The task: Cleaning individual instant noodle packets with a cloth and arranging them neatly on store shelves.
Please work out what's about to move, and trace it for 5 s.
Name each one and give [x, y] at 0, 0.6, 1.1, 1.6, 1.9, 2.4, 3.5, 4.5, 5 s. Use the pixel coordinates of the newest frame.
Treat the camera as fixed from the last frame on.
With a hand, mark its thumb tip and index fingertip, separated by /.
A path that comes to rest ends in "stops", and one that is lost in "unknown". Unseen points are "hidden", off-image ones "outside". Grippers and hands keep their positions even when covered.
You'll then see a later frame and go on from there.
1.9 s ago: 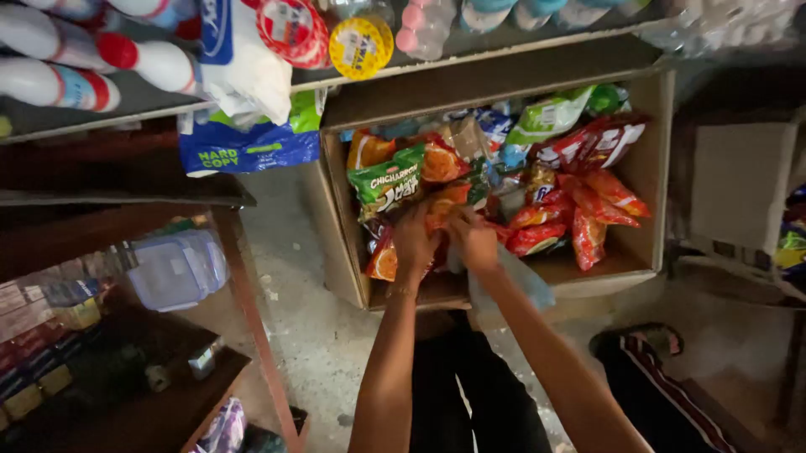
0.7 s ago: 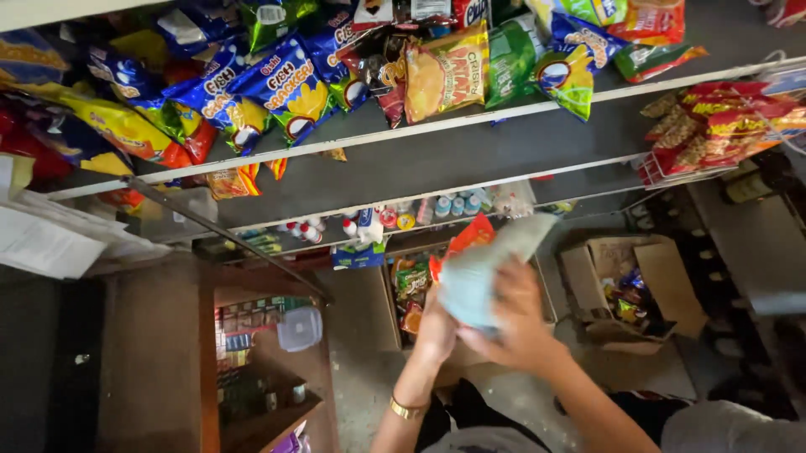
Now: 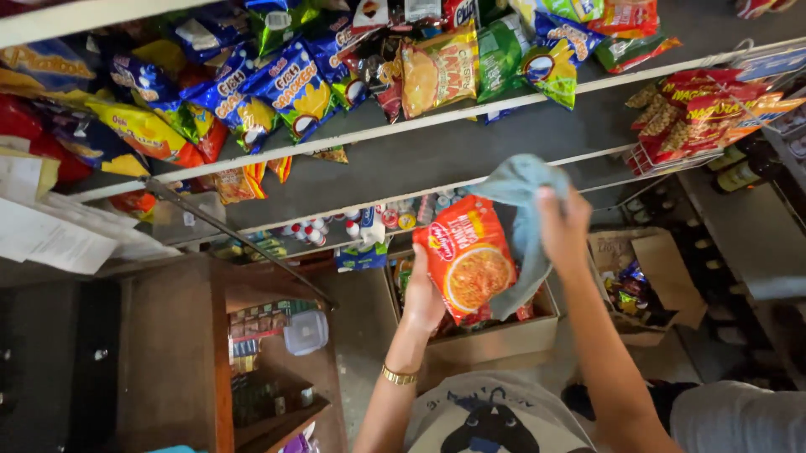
red-orange instant noodle packet: [466, 258] [464, 236] [467, 264] [457, 295] [472, 286] [469, 278] [458, 220] [439, 262] [427, 237]
light blue cloth: [526, 214] [432, 259] [540, 222] [457, 238] [487, 240] [534, 204] [494, 244] [441, 225] [509, 243]
left hand: [415, 245]/[452, 233] [398, 252]/[423, 235] [413, 246]/[451, 232] [427, 264]/[449, 247] [428, 264]/[455, 253] [416, 264]/[450, 255] [410, 259]/[433, 240] [408, 240]/[432, 219] [383, 234]/[410, 216]
right hand: [545, 191]/[540, 192] [439, 303]/[430, 271] [569, 224]/[577, 217] [443, 267]/[437, 224] [478, 228]/[468, 221] [540, 201]/[537, 189] [436, 293]/[413, 266] [462, 260]/[446, 230] [550, 219]/[539, 210]

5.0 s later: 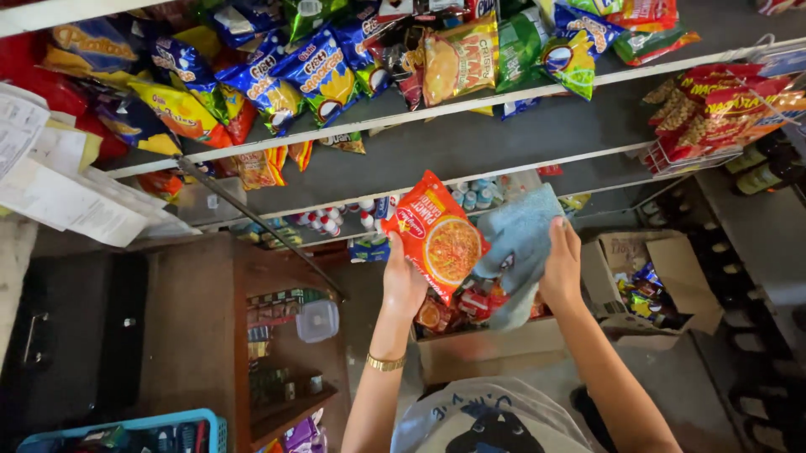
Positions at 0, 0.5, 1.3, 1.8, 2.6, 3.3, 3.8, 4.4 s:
red-orange instant noodle packet: [437, 237] [450, 280] [450, 266] [440, 240] [460, 256] [464, 251] [431, 237] [477, 246]
light blue cloth: [519, 245] [446, 217] [468, 219] [512, 248] [489, 263] [502, 266] [466, 243] [481, 315]
left hand: [393, 232]/[421, 215] [418, 243]/[437, 226] [429, 247]/[452, 232] [389, 238]/[420, 220] [433, 250]/[459, 234] [421, 245]/[454, 226] [414, 249]/[440, 227] [455, 256]/[454, 230]
right hand: [562, 223]/[551, 214] [434, 256]/[414, 219] [460, 232]/[447, 197] [543, 214]/[546, 225] [491, 226]/[487, 197] [498, 229]/[503, 201] [457, 268]/[445, 237] [497, 229]/[494, 214]

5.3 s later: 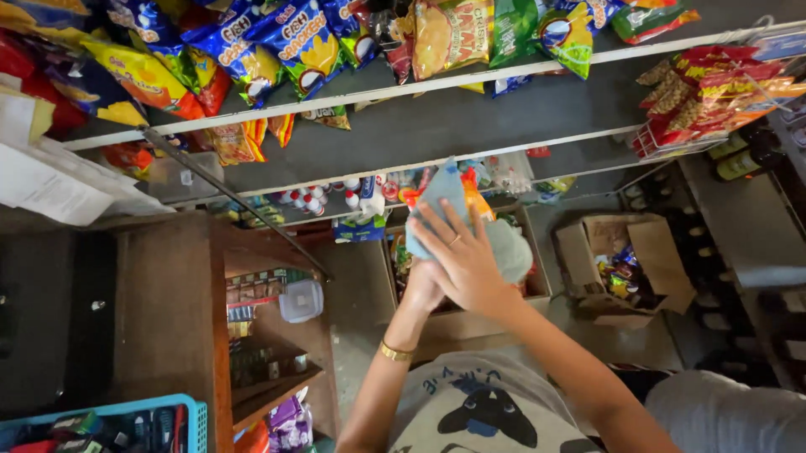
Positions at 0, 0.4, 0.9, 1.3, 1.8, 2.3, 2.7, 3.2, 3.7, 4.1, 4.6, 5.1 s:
red-orange instant noodle packet: [463, 201] [434, 235] [449, 254] [422, 233] [405, 204] [425, 217] [431, 199] [418, 224] [434, 244] [450, 226] [429, 242] [425, 203]
light blue cloth: [460, 226] [457, 215] [474, 265] [504, 229] [439, 204] [458, 213] [444, 231] [510, 214] [463, 243] [434, 224] [479, 234] [468, 230]
left hand: [436, 240]/[443, 221] [460, 268]/[435, 209] [467, 287]/[463, 242] [409, 233]/[414, 220] [402, 215]/[418, 206] [414, 213]/[434, 200] [394, 212]/[428, 199] [417, 236]/[414, 211] [456, 271]/[449, 233] [443, 270]/[439, 227] [430, 269]/[429, 220] [389, 211]/[427, 196]
right hand: [428, 264]/[420, 221] [456, 224]/[455, 191] [443, 216]/[435, 200] [528, 190]/[515, 187] [426, 249]/[418, 217] [453, 231]/[451, 199] [456, 265]/[440, 248] [532, 196]/[525, 187] [459, 214]/[452, 185] [444, 254]/[428, 222] [476, 207]/[473, 190] [451, 265]/[444, 226]

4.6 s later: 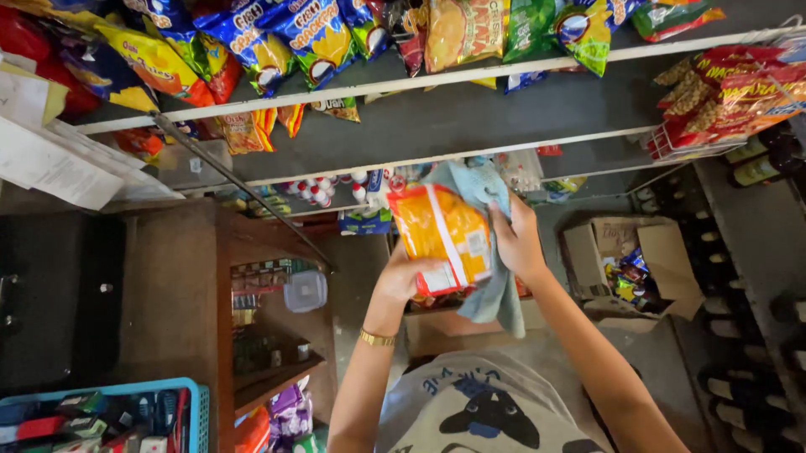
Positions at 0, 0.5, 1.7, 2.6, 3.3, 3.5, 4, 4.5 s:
red-orange instant noodle packet: [441, 239] [438, 200] [472, 207] [427, 227] [460, 218] [464, 220] [442, 220] [439, 201]
light blue cloth: [491, 233] [481, 229] [465, 226] [467, 229] [495, 224] [507, 235] [550, 218] [427, 237]
left hand: [441, 266]/[441, 216] [401, 206]/[439, 192] [438, 230]/[461, 219] [393, 217]/[423, 202] [473, 248]/[441, 204] [430, 233]/[403, 202] [407, 221]/[432, 208] [405, 235]/[414, 217]
right hand: [490, 205]/[487, 187] [462, 263]/[456, 223] [443, 230]/[430, 201] [484, 219]/[480, 198] [473, 223]/[477, 208] [496, 207]/[490, 200] [576, 184]/[584, 165] [428, 279]/[414, 246]

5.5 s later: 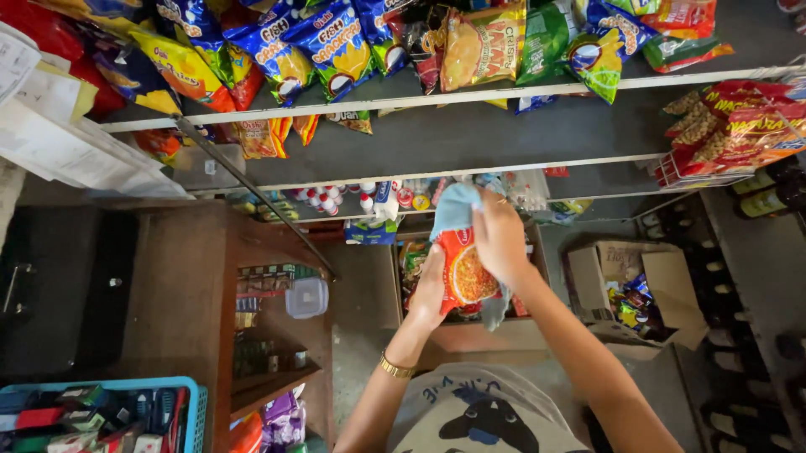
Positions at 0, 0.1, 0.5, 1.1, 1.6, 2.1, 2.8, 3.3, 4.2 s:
red-orange instant noodle packet: [466, 264] [472, 264] [479, 243] [471, 189] [474, 178] [479, 130] outside outside outside
light blue cloth: [461, 214] [471, 206] [485, 178] [527, 241] [550, 231] [558, 193] outside outside outside
left hand: [437, 247]/[458, 237] [434, 244]/[457, 232] [481, 274]/[466, 214] [423, 211]/[426, 191] [420, 189]/[417, 188] [415, 128]/[409, 122] outside outside outside
right hand: [478, 209]/[475, 185] [488, 200]/[488, 183] [508, 188]/[495, 176] [519, 172]/[515, 168] [526, 178]/[525, 168] [527, 141]/[526, 126] outside outside outside

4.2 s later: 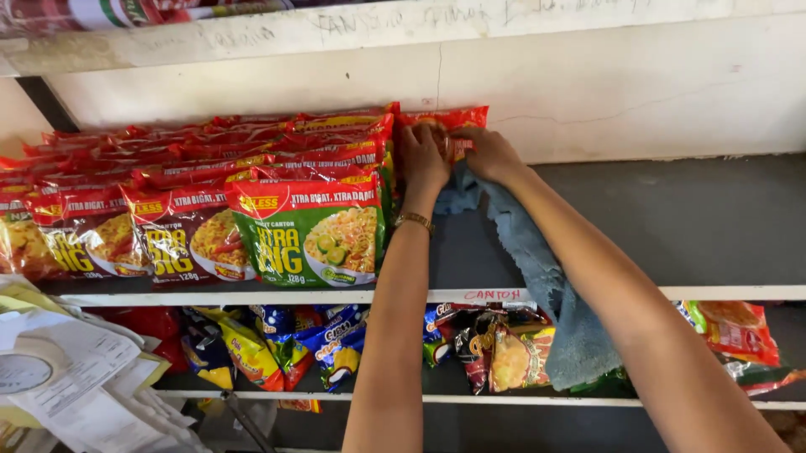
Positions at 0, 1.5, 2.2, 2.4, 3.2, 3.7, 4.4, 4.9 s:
red-orange instant noodle packet: [443, 131] [435, 146] [431, 156] hidden hidden hidden hidden hidden
light blue cloth: [535, 264] [531, 255] [567, 255] [667, 407] outside outside outside outside
left hand: [450, 148]/[427, 124] [454, 159]/[406, 143] [441, 248]/[447, 228] [411, 326]/[423, 316] outside outside outside outside
right hand: [469, 152]/[455, 131] [466, 163]/[459, 146] [607, 179]/[643, 175] [711, 335]/[764, 355] outside outside outside outside

